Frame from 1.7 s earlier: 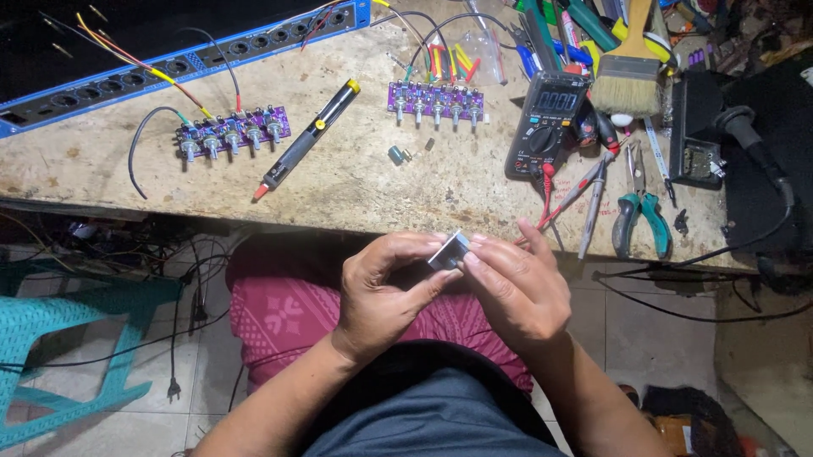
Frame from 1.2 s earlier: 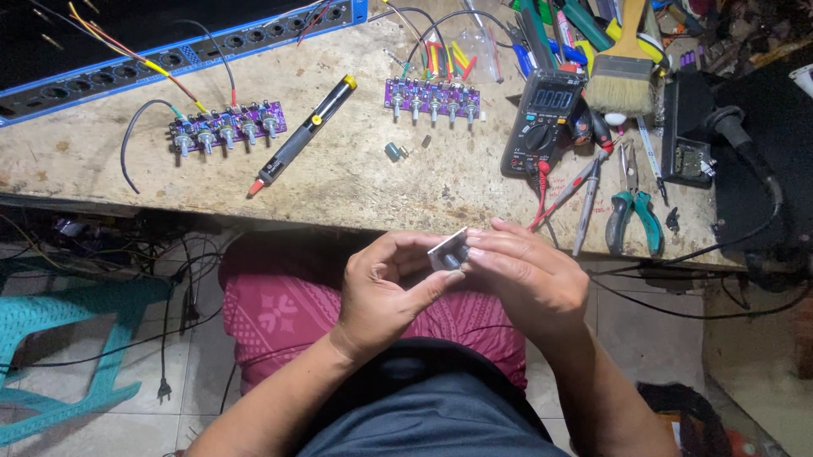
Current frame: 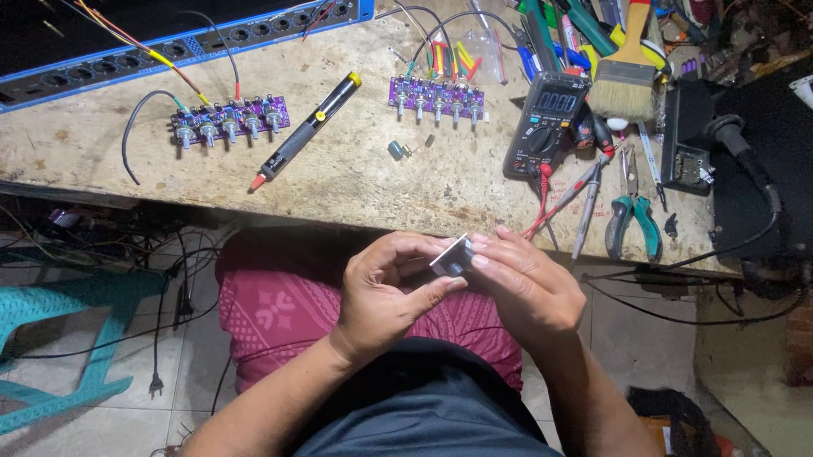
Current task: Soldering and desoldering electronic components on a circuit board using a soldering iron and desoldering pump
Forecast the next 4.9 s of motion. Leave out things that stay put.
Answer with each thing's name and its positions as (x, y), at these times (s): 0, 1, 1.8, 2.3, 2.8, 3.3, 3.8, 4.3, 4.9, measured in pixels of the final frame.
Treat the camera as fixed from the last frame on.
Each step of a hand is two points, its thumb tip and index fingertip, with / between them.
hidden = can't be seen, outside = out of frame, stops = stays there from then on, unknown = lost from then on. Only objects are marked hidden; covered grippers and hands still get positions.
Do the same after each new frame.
small blue and white circuit board: (451, 255) (445, 251) (443, 249) (443, 249) (437, 251) (436, 251) (444, 239) (439, 234) (432, 231)
left hand: (464, 283)/(442, 255) (459, 277)/(438, 248) (457, 275)/(439, 247) (454, 271)/(443, 240) (448, 267)/(442, 243) (444, 267)/(436, 240) (443, 269)/(441, 254) (437, 252)/(450, 256) (444, 253)/(428, 229)
right hand: (470, 264)/(466, 266) (480, 266)/(462, 262) (477, 266)/(457, 260) (468, 261)/(453, 261) (474, 266)/(448, 259) (466, 268)/(443, 260) (469, 273)/(450, 268) (444, 250)/(457, 255) (443, 252)/(447, 241)

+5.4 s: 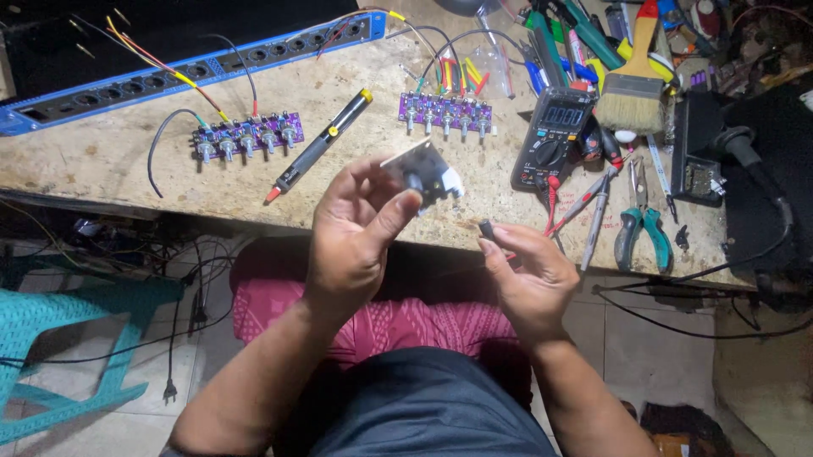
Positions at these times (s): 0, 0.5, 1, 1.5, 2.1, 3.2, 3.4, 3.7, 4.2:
small blue and white circuit board: (422, 175) (554, 74) (394, 192) (404, 185) stops
black cylindrical capacitor: (488, 231) (507, 222) (492, 220) (494, 220) hidden (478, 193) stops
black and yellow desoldering pump: (319, 146) (319, 146) (319, 146) (319, 146) (319, 146) (325, 132) (317, 113) (352, 117) (405, 137)
soldering iron: (747, 157) (747, 157) (747, 157) (747, 157) (747, 157) (585, 250) (580, 250) (564, 245) (554, 243)
left hand: (410, 199)/(393, 161) (488, 131)/(472, 67) (388, 184)/(370, 167) (496, 234)/(492, 210) (481, 207)/(478, 197) (332, 142)/(315, 135) (321, 121)/(305, 114) (366, 127)/(381, 110) (375, 114)/(420, 170)
right hand: (476, 244)/(491, 234) (502, 240)/(514, 223) (488, 234)/(503, 220) (488, 236)/(515, 218) (755, 187)/(750, 192) (589, 256)/(594, 242) (568, 253)/(581, 238) (559, 243)/(559, 239) (547, 239)/(548, 236)

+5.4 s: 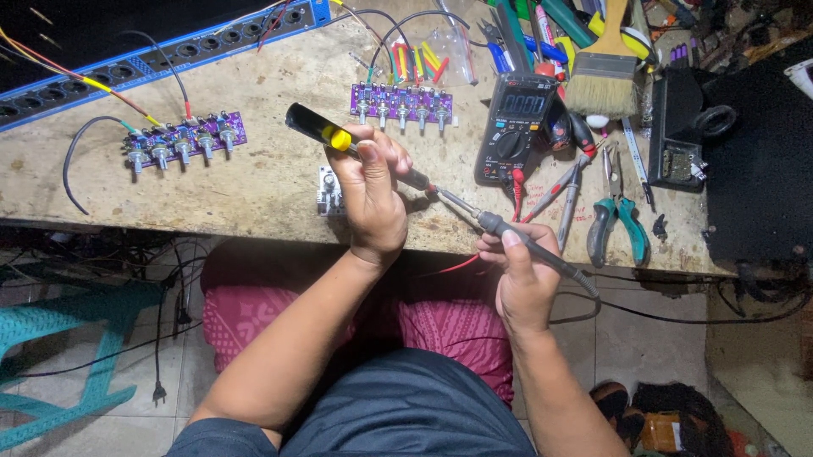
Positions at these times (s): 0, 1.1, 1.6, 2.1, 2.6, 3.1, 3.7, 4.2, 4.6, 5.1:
black and yellow desoldering pump: (361, 151) (359, 150) (340, 141) (332, 144) (347, 150) (349, 150) (338, 146) (221, 105) (252, 115) (252, 121)
soldering iron: (514, 237) (512, 235) (514, 234) (510, 233) (510, 233) (511, 234) (516, 234) (518, 239) (587, 239) (778, 197)
left hand: (363, 149)/(370, 133) (362, 144)/(371, 133) (321, 136)/(360, 134) (297, 131)/(340, 130) (342, 143)/(349, 131) (344, 143)/(351, 133) (326, 144)/(337, 129) (255, 102)/(238, 81) (270, 123)/(238, 77) (308, 124)/(292, 94)
right hand: (511, 232)/(512, 226) (511, 230)/(512, 226) (513, 230)/(515, 224) (509, 230)/(512, 224) (509, 229)/(510, 224) (507, 230)/(511, 226) (513, 230)/(514, 224) (512, 237)/(516, 226) (582, 235)/(590, 225) (764, 191)/(770, 193)

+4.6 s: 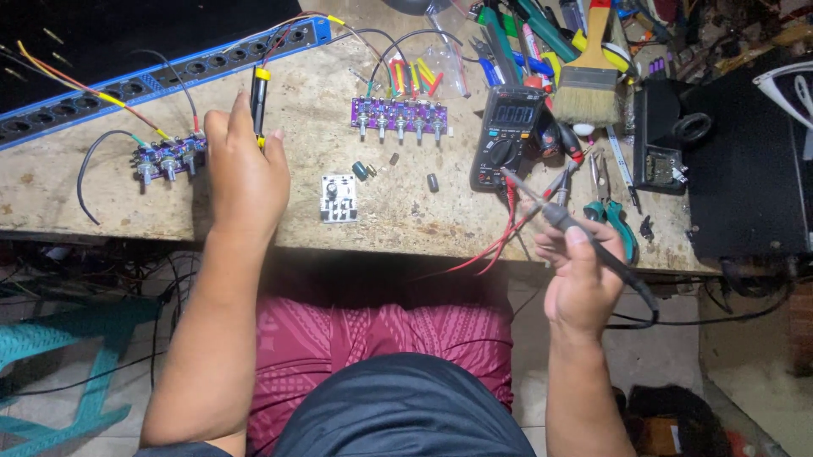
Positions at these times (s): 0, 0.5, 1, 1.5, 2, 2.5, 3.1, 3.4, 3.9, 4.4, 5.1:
small blue and white circuit board: (338, 198) (338, 198) (329, 193) (327, 202) (391, 185) (403, 188) (397, 188) (396, 190) (395, 192) (397, 196) (399, 207)
black cylindrical capacitor: (432, 183) (432, 183) (432, 183) (432, 183) (433, 188) (430, 187) (430, 185) (428, 189) (428, 187) (405, 198) (400, 205)
soldering iron: (575, 232) (740, 191) (698, 138) stops
left hand: (273, 133)/(242, 90) (309, 133)/(295, 105) (357, 210)/(318, 153) (355, 222)/(316, 172) (388, 200)/(368, 160) (409, 208)/(392, 174) (402, 206)/(383, 175) (405, 209)/(386, 179) (403, 209)/(382, 177) (405, 218)/(387, 190) (408, 230)/(392, 202)
right hand: (572, 232)/(579, 223) (738, 187)/(743, 190) (665, 174)/(678, 164) (412, 198)/(436, 173) (433, 198)/(447, 183) (428, 198)/(439, 182) (434, 198)/(439, 181) (433, 201)/(440, 185) (431, 202)/(439, 185) (413, 206)/(421, 193) (411, 215)/(417, 205)

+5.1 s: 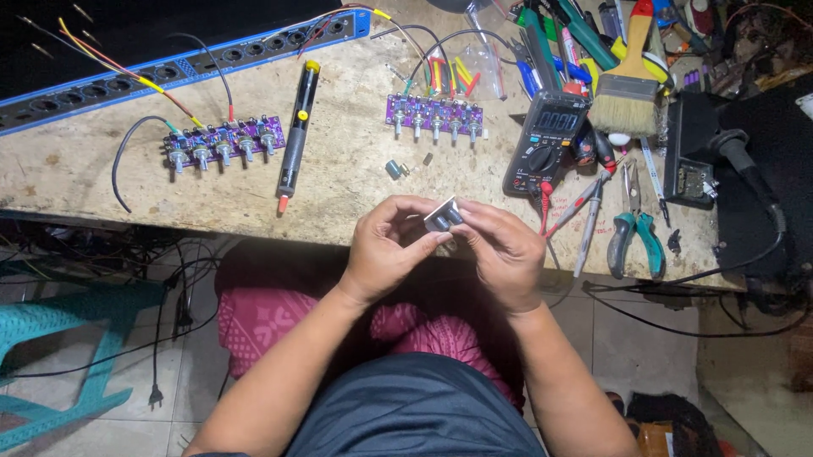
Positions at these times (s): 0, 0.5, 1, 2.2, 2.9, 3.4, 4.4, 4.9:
small blue and white circuit board: (443, 216) (447, 219) (447, 221) (447, 231) (446, 228) (442, 232) (441, 208) (443, 208)
left hand: (447, 238)/(431, 209) (447, 239)/(438, 209) (450, 240)/(443, 210) (452, 245)/(448, 221) (451, 244)/(449, 220) (451, 242)/(444, 220) (452, 239)/(454, 233) (443, 221)/(443, 198)
right hand: (452, 224)/(459, 214) (456, 228)/(464, 220) (454, 229)/(464, 223) (453, 237)/(462, 228) (456, 236)/(466, 225) (458, 241)/(465, 210) (462, 223)/(465, 205) (476, 215)/(477, 200)

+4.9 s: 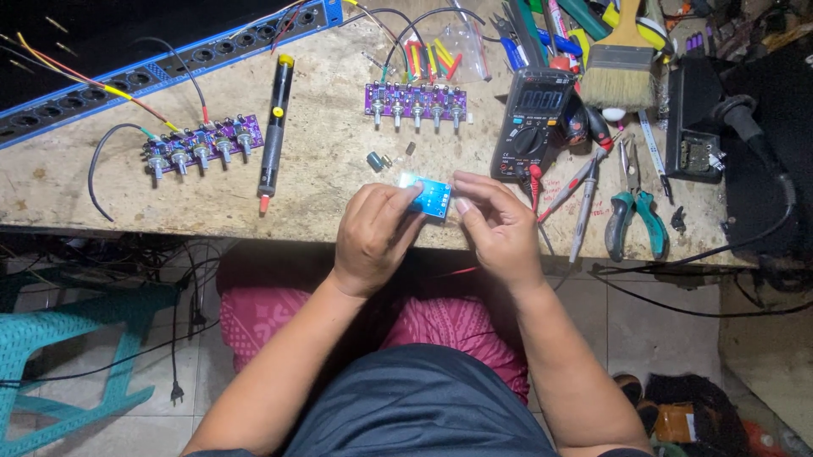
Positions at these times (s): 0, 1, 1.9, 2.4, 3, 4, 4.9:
soldering iron: (748, 128) (748, 128) (697, 213) (535, 209) (515, 201) (509, 204) (509, 207)
left hand: (424, 209)/(420, 185) (343, 251)/(370, 241) (145, 270)/(144, 246) (389, 192)/(388, 195) (404, 188)/(397, 191) stops
right hand: (458, 201)/(457, 185) (763, 167)/(760, 178) (724, 237)/(730, 209) (571, 213)/(561, 210) (547, 200)/(539, 200) (541, 203)/(532, 204) (544, 209)/(542, 207)

